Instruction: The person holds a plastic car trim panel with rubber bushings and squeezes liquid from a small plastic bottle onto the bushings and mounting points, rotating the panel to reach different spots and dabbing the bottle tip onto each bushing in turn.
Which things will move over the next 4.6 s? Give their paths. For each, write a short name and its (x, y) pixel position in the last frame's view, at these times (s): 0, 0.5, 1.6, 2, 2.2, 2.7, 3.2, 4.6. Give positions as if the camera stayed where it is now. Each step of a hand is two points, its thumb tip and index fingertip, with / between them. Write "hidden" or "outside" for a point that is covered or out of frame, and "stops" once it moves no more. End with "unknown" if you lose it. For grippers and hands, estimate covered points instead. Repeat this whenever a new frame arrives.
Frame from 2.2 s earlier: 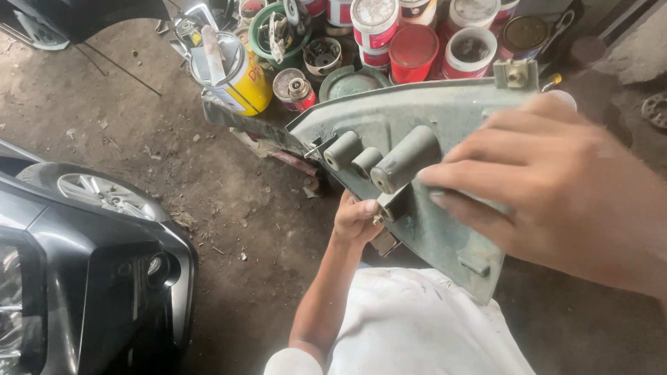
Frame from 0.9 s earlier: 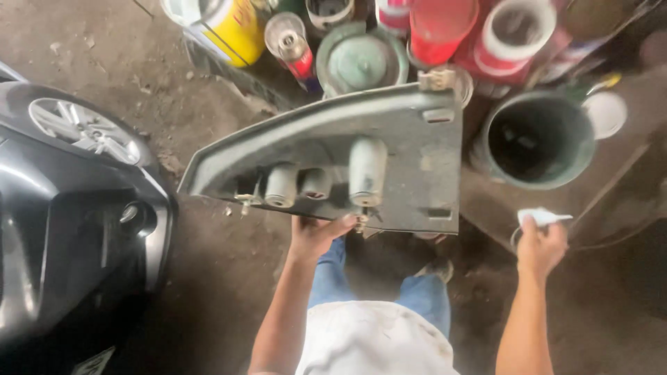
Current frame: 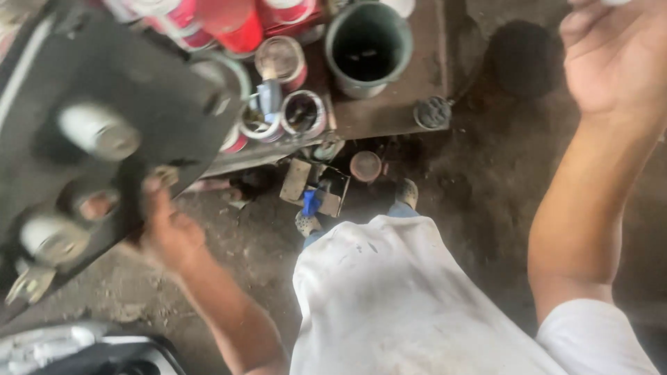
gray plastic car trim panel: (94, 141) (106, 139) (191, 168) (182, 171) (190, 163) (198, 160) (183, 172) (187, 172)
small white squeeze bottle: (617, 2) hidden (158, 170) (150, 186) (152, 184) (156, 183) (149, 192) (161, 184)
left hand: (157, 183)/(107, 185) (168, 178)/(123, 173) (262, 209)/(250, 192) (262, 212)/(245, 194) (272, 212)/(258, 193) (280, 210)/(269, 192) (264, 219)/(246, 195) (265, 220)/(247, 195)

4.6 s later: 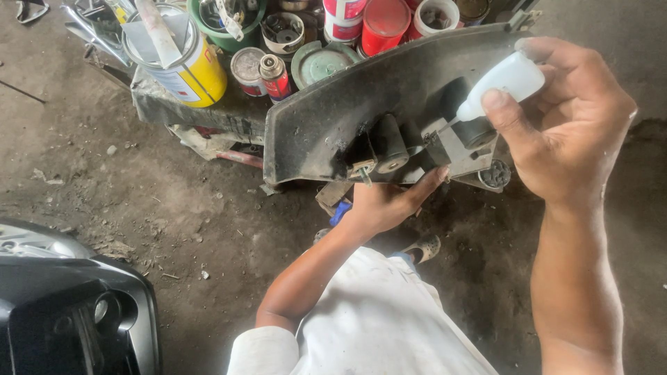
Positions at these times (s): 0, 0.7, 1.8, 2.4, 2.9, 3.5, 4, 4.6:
gray plastic car trim panel: (396, 112) (400, 113) (402, 113) (399, 114) (404, 98) (430, 106) (428, 89) (432, 81)
small white squeeze bottle: (501, 85) (506, 85) (507, 94) (513, 91) (571, 93) (507, 134) (459, 141) (457, 136)
left hand: (442, 172)/(434, 148) (445, 171)/(433, 149) (449, 173)/(441, 151) (446, 176)/(440, 154) (407, 158)/(389, 131) (372, 147)/(374, 108) (361, 136)/(374, 103) (365, 127)/(377, 93)
right hand: (497, 94)/(523, 60) (502, 93)/(527, 58) (497, 99)/(529, 62) (509, 95)/(537, 58) (580, 100)/(598, 80) (510, 138)/(553, 107) (444, 156)/(476, 126) (444, 148)/(477, 122)

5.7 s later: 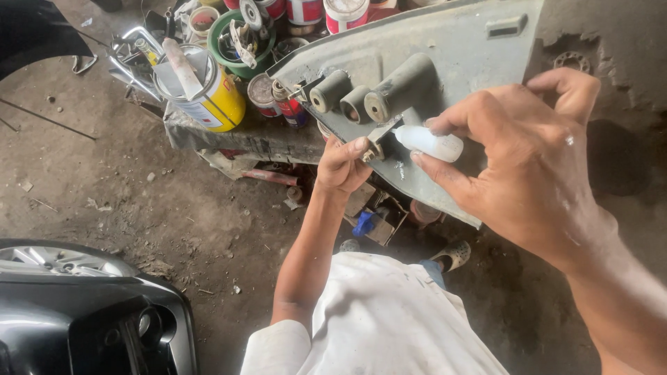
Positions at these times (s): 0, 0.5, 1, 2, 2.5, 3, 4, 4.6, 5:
small white squeeze bottle: (428, 143) (428, 145) (428, 147) (439, 150) (443, 151) (445, 150) (444, 150) (432, 151) (433, 151)
right hand: (418, 157)/(444, 135) (418, 158)/(444, 137) (419, 162)/(449, 138) (431, 168)/(461, 138) (435, 166)/(466, 136) (438, 164)/(468, 135) (439, 163)/(471, 130) (421, 167)/(447, 144) (422, 163)/(449, 142)

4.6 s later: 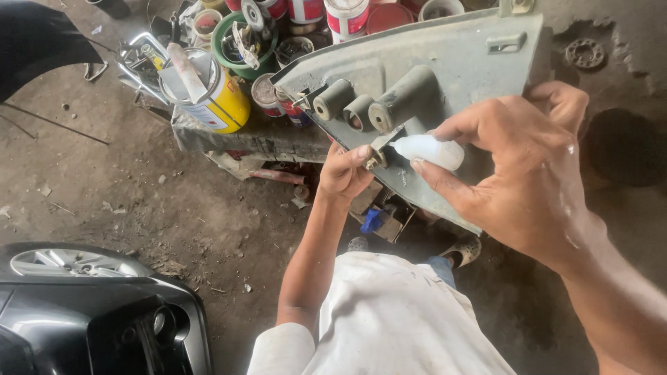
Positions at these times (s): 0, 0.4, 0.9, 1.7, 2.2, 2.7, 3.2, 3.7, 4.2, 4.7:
gray plastic car trim panel: (423, 99) (423, 100) (406, 97) (404, 90) (402, 101) (385, 134) (381, 151) (385, 166) (391, 173) (354, 207)
small white squeeze bottle: (429, 151) (429, 151) (507, 133) (608, 149) (597, 170) (562, 186) (546, 189) (539, 204) (534, 215) (488, 188)
left hand: (365, 150)/(372, 116) (365, 149)/(373, 116) (358, 143)/(363, 111) (372, 134)/(368, 110) (372, 140)/(367, 120) (349, 170)/(357, 152) (342, 188)/(352, 166) (397, 214)/(386, 197) (414, 212)/(402, 191) (366, 238)/(354, 223)
right hand: (419, 167)/(445, 143) (420, 163)/(446, 142) (512, 140)/(550, 123) (597, 164)/(621, 148) (578, 179)/(591, 170) (545, 197)/(560, 183) (531, 200)/(545, 185) (526, 210)/(536, 197) (521, 219)/(530, 209) (481, 187)/(489, 179)

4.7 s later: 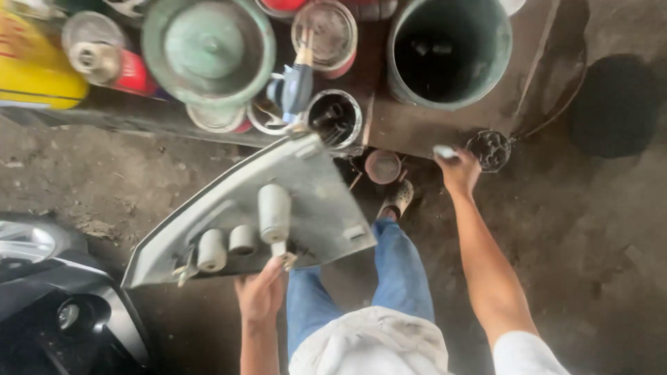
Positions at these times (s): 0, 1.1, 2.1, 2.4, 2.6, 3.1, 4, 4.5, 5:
gray plastic car trim panel: (261, 219) (263, 214) (257, 206) (254, 203) (255, 203) (264, 197) (293, 182) (327, 280) (320, 308)
small white squeeze bottle: (446, 153) (540, 100) (424, 134) (415, 135) (415, 137) (415, 137) (415, 137) hidden hidden
left hand: (276, 262)/(262, 241) (287, 249)/(269, 229) (283, 241)/(260, 223) (275, 242)/(248, 223) (272, 242)/(247, 219) (273, 240)/(253, 218) (260, 181)/(290, 180) (272, 244)/(311, 276) (275, 274)/(314, 299)
right hand: (437, 155)/(448, 145) (530, 108)/(536, 91) (420, 139)/(428, 131) (414, 142)/(422, 127) (447, 152)/(456, 140) (464, 164)/(469, 157) (511, 167)/(518, 163) outside outside

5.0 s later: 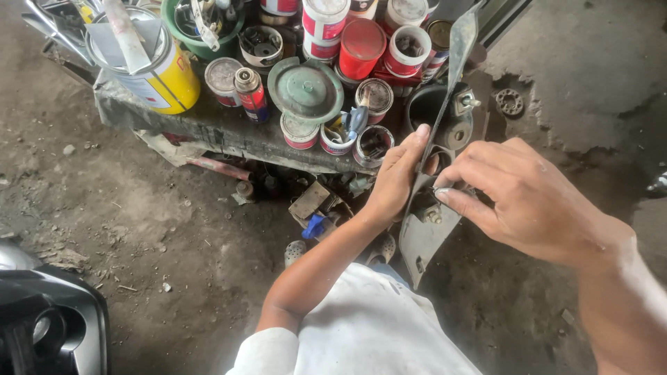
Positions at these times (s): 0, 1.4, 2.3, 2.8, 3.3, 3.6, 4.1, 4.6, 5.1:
gray plastic car trim panel: (440, 156) (446, 163) (452, 161) (452, 162) (455, 163) (456, 163) (426, 167) (411, 163) (399, 152)
left hand: (421, 129)/(430, 160) (425, 132)/(440, 157) (430, 135)/(438, 170) (429, 138)/(436, 175) (435, 140)/(440, 167) (437, 140)/(440, 170) (369, 139)/(399, 132) (350, 146)/(372, 138) (344, 165)/(374, 165)
right hand: (447, 203)/(448, 186) (451, 209)/(449, 188) (451, 219)/(449, 202) (462, 212)/(461, 194) (446, 223)/(441, 203) (444, 226)/(439, 205) (481, 185)/(486, 173) (469, 187)/(472, 170) (440, 206)/(442, 185)

